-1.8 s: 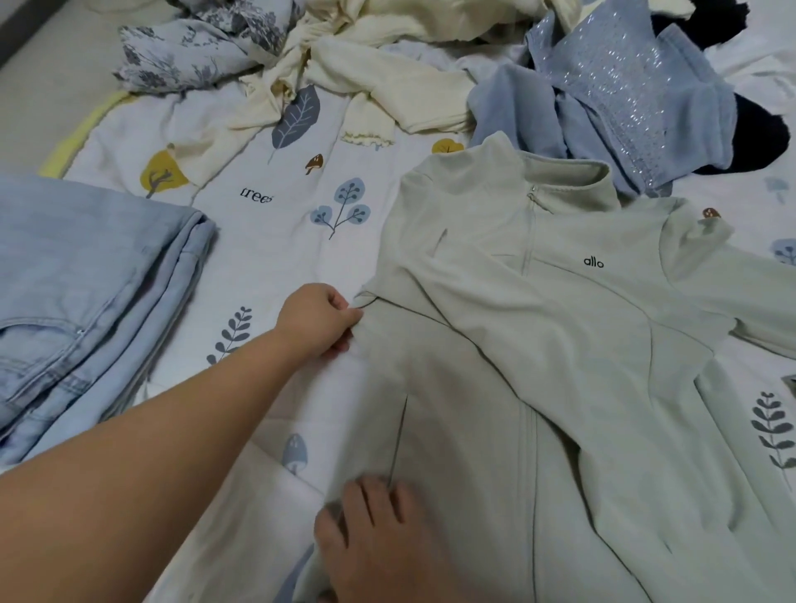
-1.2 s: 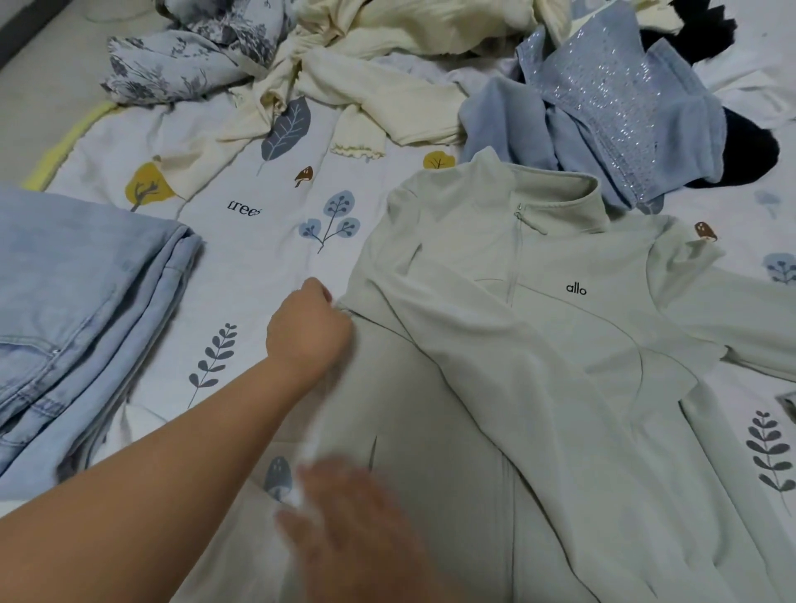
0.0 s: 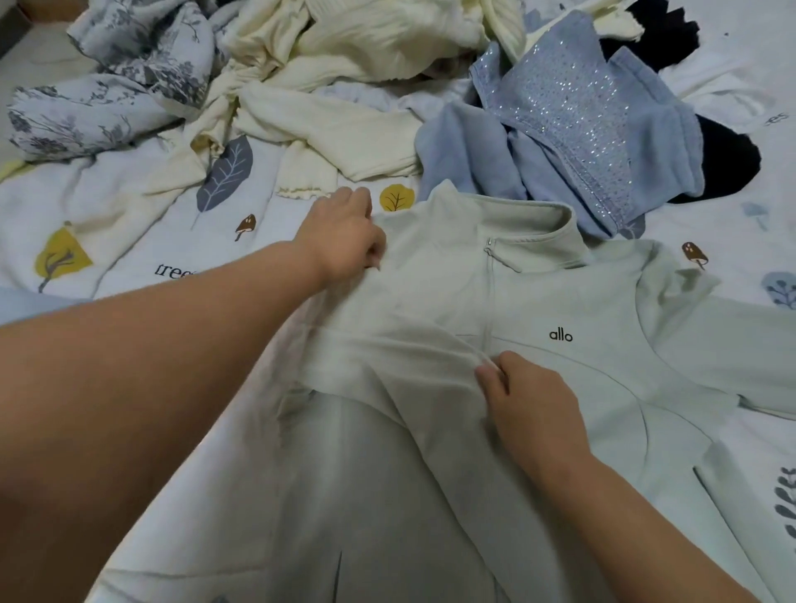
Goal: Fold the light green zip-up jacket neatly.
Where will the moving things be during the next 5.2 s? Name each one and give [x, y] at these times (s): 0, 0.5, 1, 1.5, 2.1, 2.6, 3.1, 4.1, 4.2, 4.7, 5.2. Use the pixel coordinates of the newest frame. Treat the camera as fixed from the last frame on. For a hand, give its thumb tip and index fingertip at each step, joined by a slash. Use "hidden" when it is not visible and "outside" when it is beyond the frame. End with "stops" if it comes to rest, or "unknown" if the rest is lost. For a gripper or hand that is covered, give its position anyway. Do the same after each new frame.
light green zip-up jacket: [479, 448] [486, 434] [485, 442] [487, 447] [491, 466] [515, 485] [535, 470] [677, 513] [628, 486] [511, 472] [510, 466]
left hand: [379, 248]/[380, 241] [434, 311]/[411, 265] [403, 342]/[381, 276] [448, 390]/[427, 317] [447, 396]/[422, 330] [575, 407]/[578, 387] [750, 413]/[740, 407] [747, 417]/outside [671, 430]/[725, 445] [410, 490]/[388, 488] [389, 559]/[392, 561]
right hand: [480, 353]/[492, 380] [495, 406]/[523, 364] [484, 478]/[530, 411] [593, 506]/[588, 484] [602, 555]/[594, 530] [748, 535]/[705, 511] outside outside outside [746, 362]/[710, 297] [649, 271]/[655, 267]

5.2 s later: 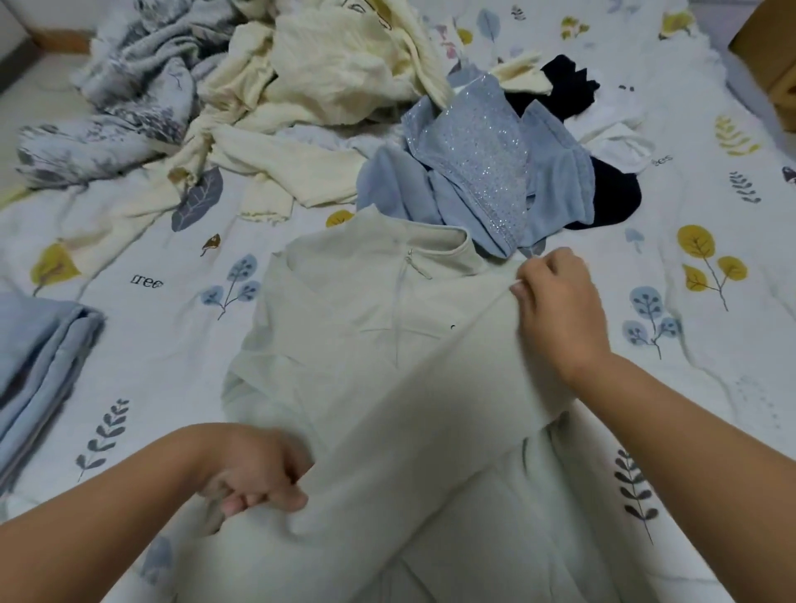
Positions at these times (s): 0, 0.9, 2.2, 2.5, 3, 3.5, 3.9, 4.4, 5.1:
light green zip-up jacket: [398, 435] [390, 422] [396, 443] [395, 442] [399, 426] [401, 417] [398, 408] [397, 415] [391, 454]
left hand: [299, 508]/[301, 509] [247, 551]/[267, 527] [330, 535]/[332, 450] [329, 428]/[318, 380] [319, 336]/[301, 299] [351, 252]/[342, 240] [355, 248]/[336, 204] [373, 340]/[358, 300] [268, 554]/[277, 498]
right hand: [517, 284]/[525, 282] [482, 300]/[506, 252] [422, 419]/[454, 369] [469, 360]/[497, 315] [490, 314]/[518, 298] [478, 256]/[475, 260] [445, 251]/[458, 198] [416, 341]/[436, 296] outside/[521, 516]

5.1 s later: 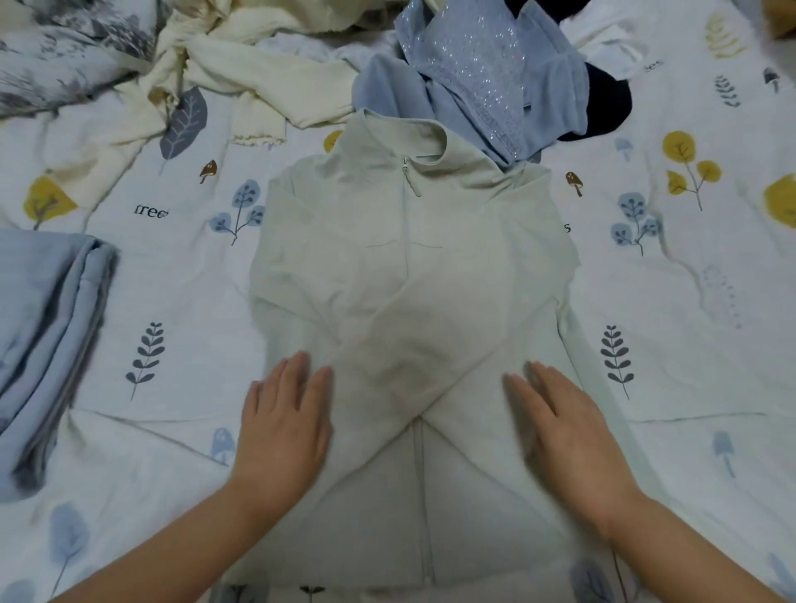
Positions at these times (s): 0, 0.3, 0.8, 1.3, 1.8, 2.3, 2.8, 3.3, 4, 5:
light green zip-up jacket: [413, 348] [415, 351] [415, 351] [423, 288] [414, 231] [416, 236] [415, 228] [420, 331] [416, 353] [436, 360]
left hand: [321, 428]/[316, 393] [241, 496]/[276, 424] [231, 509]/[304, 472] [260, 322]/[293, 326] [269, 157]/[259, 156] [358, 230]/[349, 194] [348, 306]/[370, 253] [326, 380]/[355, 376] [330, 324]/[321, 279] [526, 285]/[527, 275]
right hand: [551, 452]/[525, 387] [600, 510]/[586, 419] [660, 494]/[587, 454] [622, 320]/[603, 307] [546, 159]/[565, 137] [467, 227]/[475, 192] [470, 290]/[453, 237] [507, 371]/[469, 352] [502, 311]/[520, 271] [558, 410]/[561, 388]

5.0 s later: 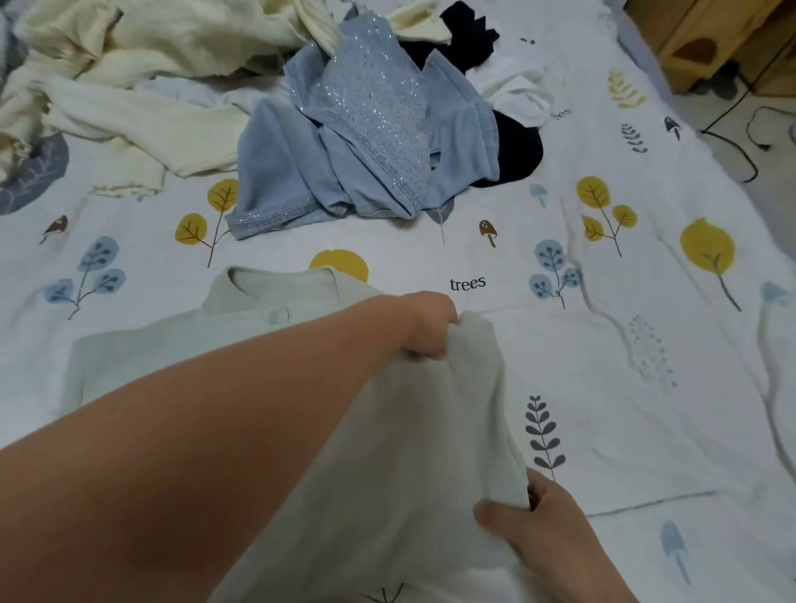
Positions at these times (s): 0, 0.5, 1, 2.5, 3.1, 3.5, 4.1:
light green zip-up jacket: [330, 454] [236, 447] [249, 450] [286, 433] [273, 448] [138, 443] outside
left hand: [440, 349]/[443, 336] [290, 303]/[292, 312] [61, 365]/[102, 357] [102, 438]/[73, 437] [53, 488]/[35, 412] outside outside
right hand: [475, 515]/[476, 486] outside/[174, 556] outside/[31, 543] [244, 423]/[285, 398] [187, 465]/[173, 414] outside outside

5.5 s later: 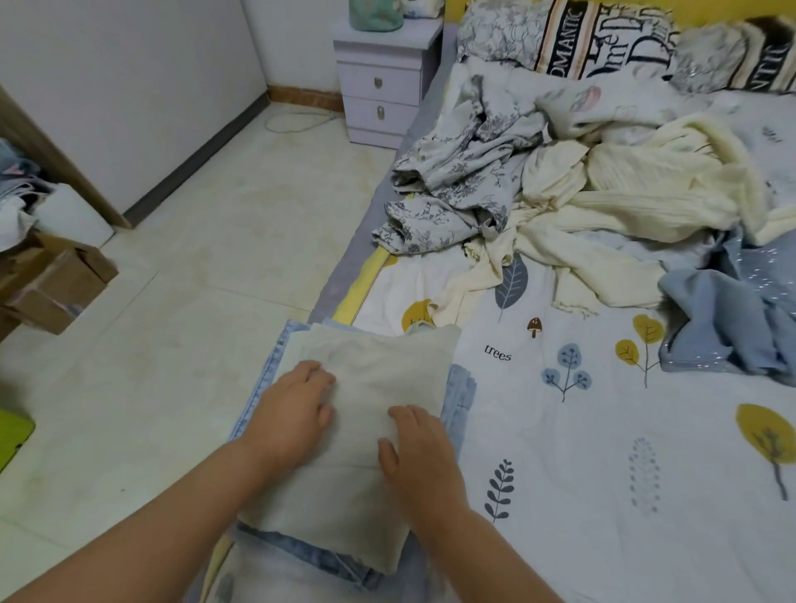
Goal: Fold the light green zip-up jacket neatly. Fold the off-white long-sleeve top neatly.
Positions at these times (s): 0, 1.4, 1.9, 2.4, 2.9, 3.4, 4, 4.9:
light green zip-up jacket: [354, 438] [357, 371] stops
off-white lace-up long-sleeve top: [672, 184] [672, 184] [672, 184] [672, 184] [681, 200] outside hidden hidden
left hand: [331, 395]/[337, 367] outside outside [698, 229]/[696, 197] [690, 260]/[685, 261] outside unknown
right hand: [383, 428]/[387, 394] outside outside [772, 228]/[764, 187] [718, 248]/[706, 247] outside unknown

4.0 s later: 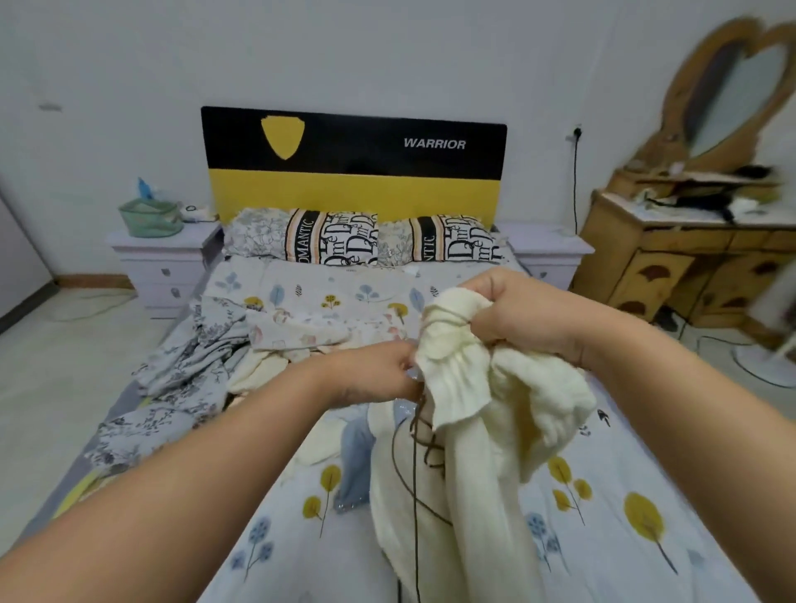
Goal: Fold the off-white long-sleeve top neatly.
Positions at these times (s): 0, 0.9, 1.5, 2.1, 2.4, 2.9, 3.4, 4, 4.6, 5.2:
off-white lace-up long-sleeve top: [473, 441] [403, 487] [429, 600] outside outside outside outside outside outside outside
left hand: [424, 396]/[446, 389] [302, 438]/[312, 380] [236, 448]/[209, 444] outside/[247, 574] outside [47, 534]/[26, 585] unknown
right hand: [474, 339]/[446, 349] [599, 318]/[601, 353] outside/[650, 480] outside outside outside/[793, 436] unknown

